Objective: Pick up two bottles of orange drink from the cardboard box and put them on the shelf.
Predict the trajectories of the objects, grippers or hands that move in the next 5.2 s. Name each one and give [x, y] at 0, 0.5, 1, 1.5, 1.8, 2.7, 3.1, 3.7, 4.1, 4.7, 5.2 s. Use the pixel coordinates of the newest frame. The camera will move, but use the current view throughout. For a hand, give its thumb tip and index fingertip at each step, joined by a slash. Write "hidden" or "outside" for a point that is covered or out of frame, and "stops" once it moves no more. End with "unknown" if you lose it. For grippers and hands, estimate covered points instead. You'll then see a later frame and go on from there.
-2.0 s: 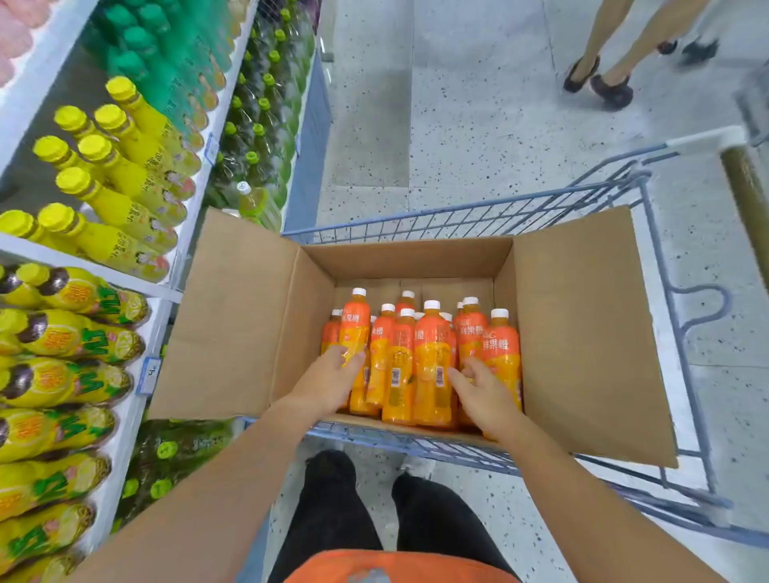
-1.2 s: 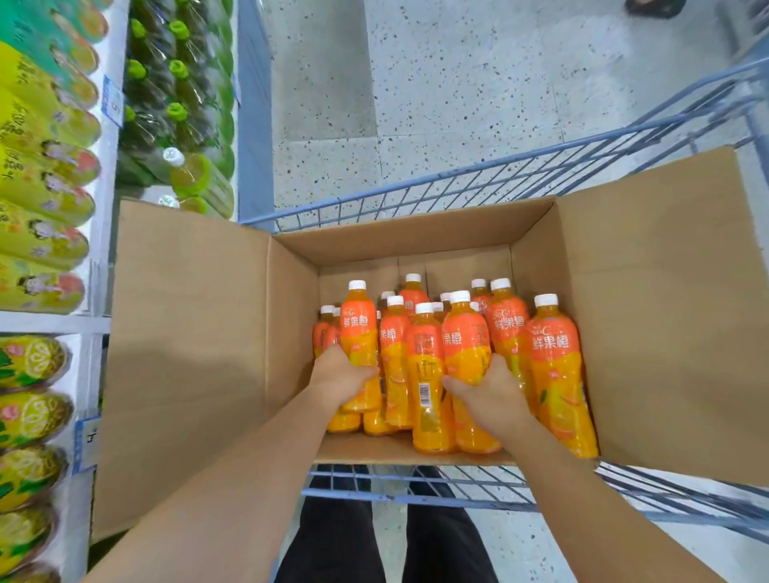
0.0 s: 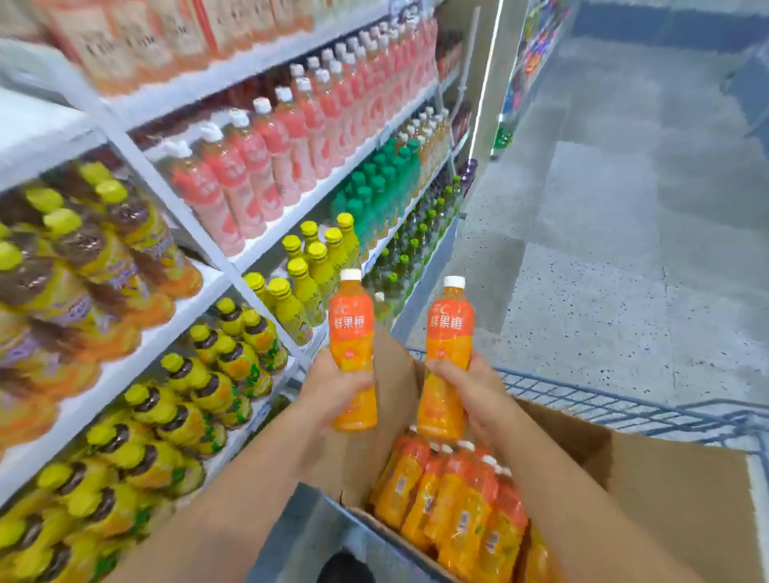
orange drink bottle: [352, 351] [58, 427] outside hidden hidden hidden hidden hidden hidden hidden hidden
orange drink bottle: [447, 358] [225, 333] outside hidden hidden outside hidden hidden hidden hidden hidden
left hand: [378, 384]/[367, 359] [115, 434]/[84, 421] outside unknown
right hand: [426, 366]/[432, 361] [191, 364]/[194, 335] outside unknown

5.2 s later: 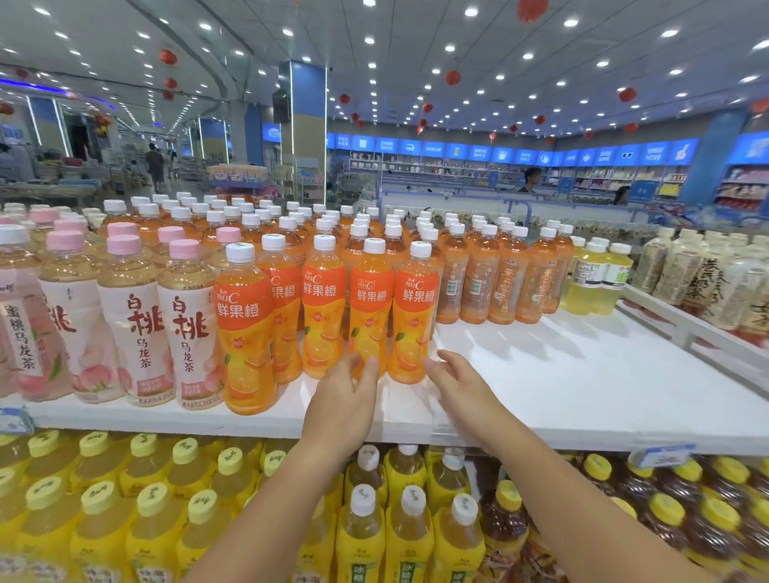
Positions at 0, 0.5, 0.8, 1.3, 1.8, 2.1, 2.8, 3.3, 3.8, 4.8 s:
left hand: [374, 354]/[363, 348] [456, 434]/[450, 405] outside/[629, 568] outside outside unknown
right hand: [422, 355]/[433, 346] [537, 453]/[536, 425] outside unknown

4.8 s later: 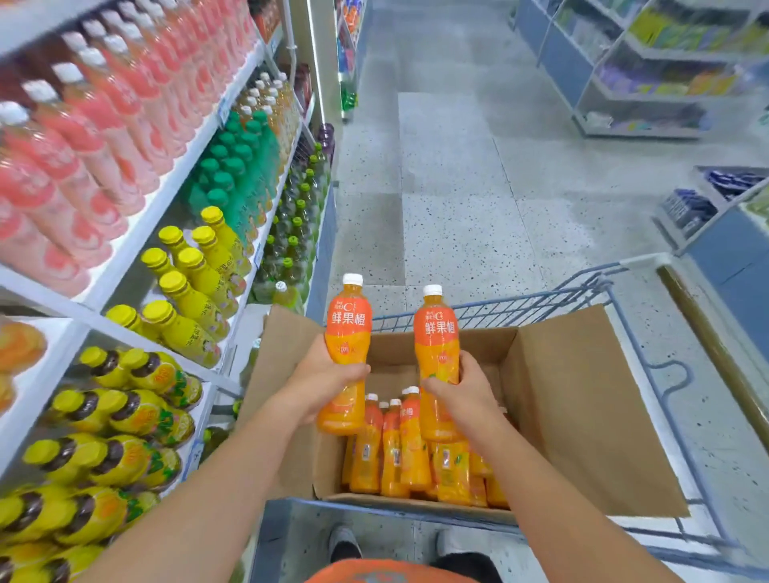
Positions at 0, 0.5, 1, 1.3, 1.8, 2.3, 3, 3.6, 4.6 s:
orange drink bottle: [346, 355] [222, 382] hidden hidden hidden hidden hidden hidden hidden
orange drink bottle: [437, 363] [344, 317] outside hidden hidden hidden hidden hidden hidden
left hand: [372, 369]/[351, 345] [269, 389]/[221, 357] unknown
right hand: [423, 380]/[437, 357] [324, 353]/[332, 303] outside unknown

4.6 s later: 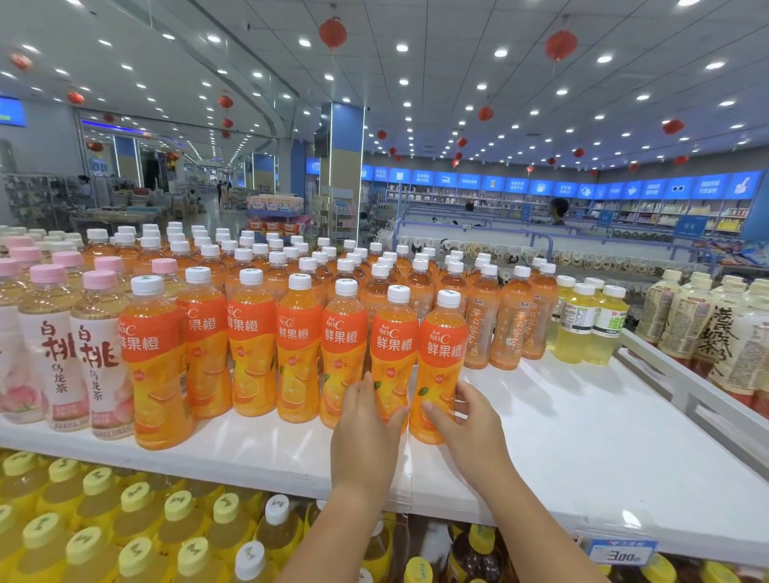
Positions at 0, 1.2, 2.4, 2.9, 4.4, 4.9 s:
left hand: [409, 399]/[377, 367] [428, 446]/[403, 406] unknown
right hand: [426, 398]/[435, 381] [471, 441]/[467, 417] unknown

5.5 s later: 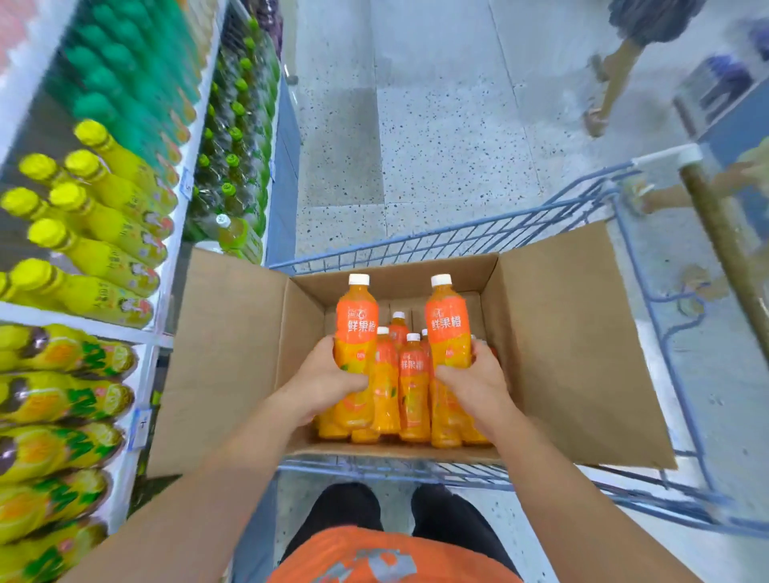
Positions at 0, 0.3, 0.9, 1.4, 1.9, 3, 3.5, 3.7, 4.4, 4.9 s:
orange drink bottle: [356, 351] [305, 294] outside hidden hidden hidden hidden hidden hidden hidden
orange drink bottle: [449, 349] [410, 295] [222, 150] hidden hidden hidden hidden hidden hidden hidden
left hand: [366, 383]/[355, 346] [326, 338]/[312, 293] [149, 260]/[80, 183] unknown
right hand: [430, 367]/[446, 345] [398, 322]/[411, 296] [236, 210]/[233, 143] outside unknown

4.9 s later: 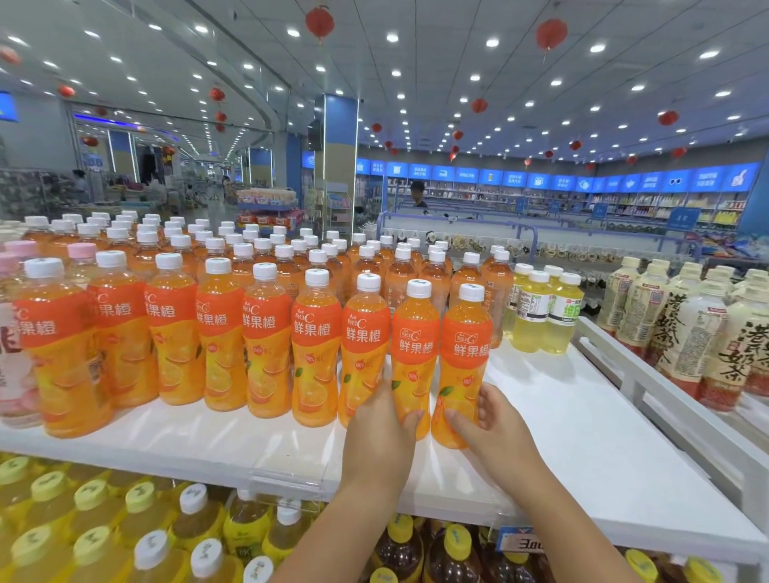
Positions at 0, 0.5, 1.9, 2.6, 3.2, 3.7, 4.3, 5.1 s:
left hand: [422, 403]/[398, 361] [419, 400]/[402, 376] [425, 402]/[419, 370] [394, 492]/[399, 437] outside unknown
right hand: [446, 412]/[453, 388] [445, 408]/[448, 389] [446, 406]/[452, 390] [483, 504]/[509, 467] outside unknown

